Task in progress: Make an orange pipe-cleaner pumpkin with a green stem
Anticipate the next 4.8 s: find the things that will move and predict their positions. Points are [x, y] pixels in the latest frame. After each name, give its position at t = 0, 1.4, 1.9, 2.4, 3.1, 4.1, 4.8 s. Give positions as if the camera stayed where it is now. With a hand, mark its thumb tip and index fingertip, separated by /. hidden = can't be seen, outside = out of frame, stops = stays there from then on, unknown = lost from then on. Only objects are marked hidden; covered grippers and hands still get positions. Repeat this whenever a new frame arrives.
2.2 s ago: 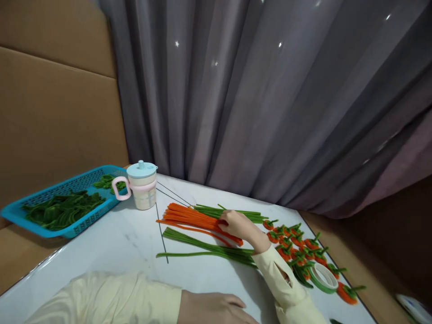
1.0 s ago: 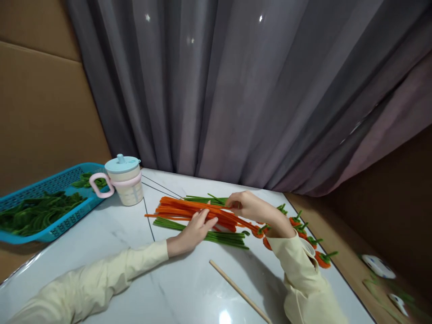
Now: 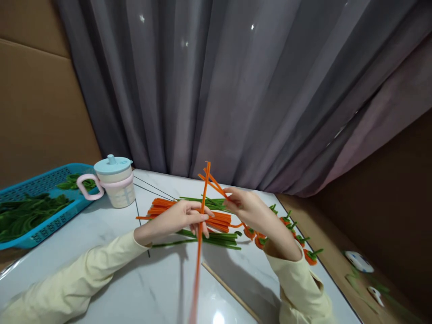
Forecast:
orange pipe cleaner: [200, 239] outside [123, 297] [122, 297] [119, 307] stops
orange pipe cleaner: [201, 238] outside outside outside outside stops
orange pipe cleaner: [223, 193] [164, 217] stops
left hand: [212, 216]/[213, 219] [206, 281]/[209, 273] [204, 270]/[205, 286] [202, 276]/[196, 284] [205, 269]/[197, 285] [204, 272]/[197, 286] [201, 276]/[192, 287]
right hand: [229, 202]/[218, 196] [200, 310]/[197, 306] [209, 276]/[200, 297] [203, 279]/[199, 311] [204, 277]/[204, 293] [205, 275]/[204, 290] [203, 277]/[204, 288]

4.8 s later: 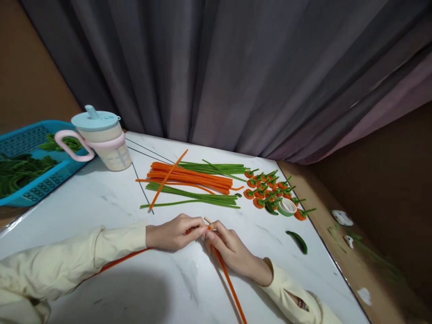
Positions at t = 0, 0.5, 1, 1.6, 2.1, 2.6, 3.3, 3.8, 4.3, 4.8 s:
orange pipe cleaner: [227, 274] [228, 278] [227, 278] [231, 282] [231, 281] [232, 284] stops
right hand: [208, 231]/[208, 239] [209, 234]/[208, 239] [209, 230]/[204, 231] [212, 237]/[201, 232] [213, 234]/[205, 236] stops

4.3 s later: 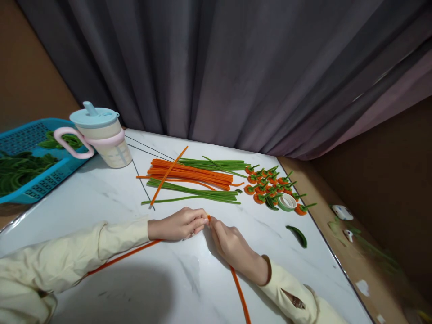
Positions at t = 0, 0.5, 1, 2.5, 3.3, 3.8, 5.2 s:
orange pipe cleaner: [132, 252] [132, 253] [133, 253] [131, 255] [127, 258] [126, 258] [128, 244]
orange pipe cleaner: [235, 274] [235, 275] [235, 275] [234, 275] [240, 276] [243, 276] [256, 278]
left hand: [209, 219]/[201, 229] [208, 221]/[202, 228] [208, 220]/[203, 227] [204, 218]/[207, 222] [199, 224]/[209, 220] [197, 224]/[210, 219] [202, 225]/[203, 231]
right hand: [216, 229]/[208, 230] [214, 227]/[209, 229] [214, 227]/[209, 228] [212, 222]/[208, 226] [211, 223]/[207, 219] [212, 224]/[207, 218] [210, 229]/[208, 229]

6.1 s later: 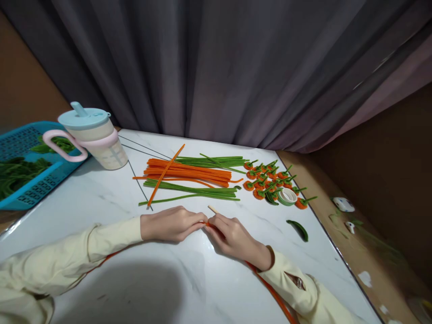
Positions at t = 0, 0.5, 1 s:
orange pipe cleaner: [119, 252] [120, 250] [141, 239]
orange pipe cleaner: [259, 276] [271, 288] [271, 284]
right hand: [209, 228]/[208, 229] [212, 232]/[212, 239] [330, 216]/[323, 217]

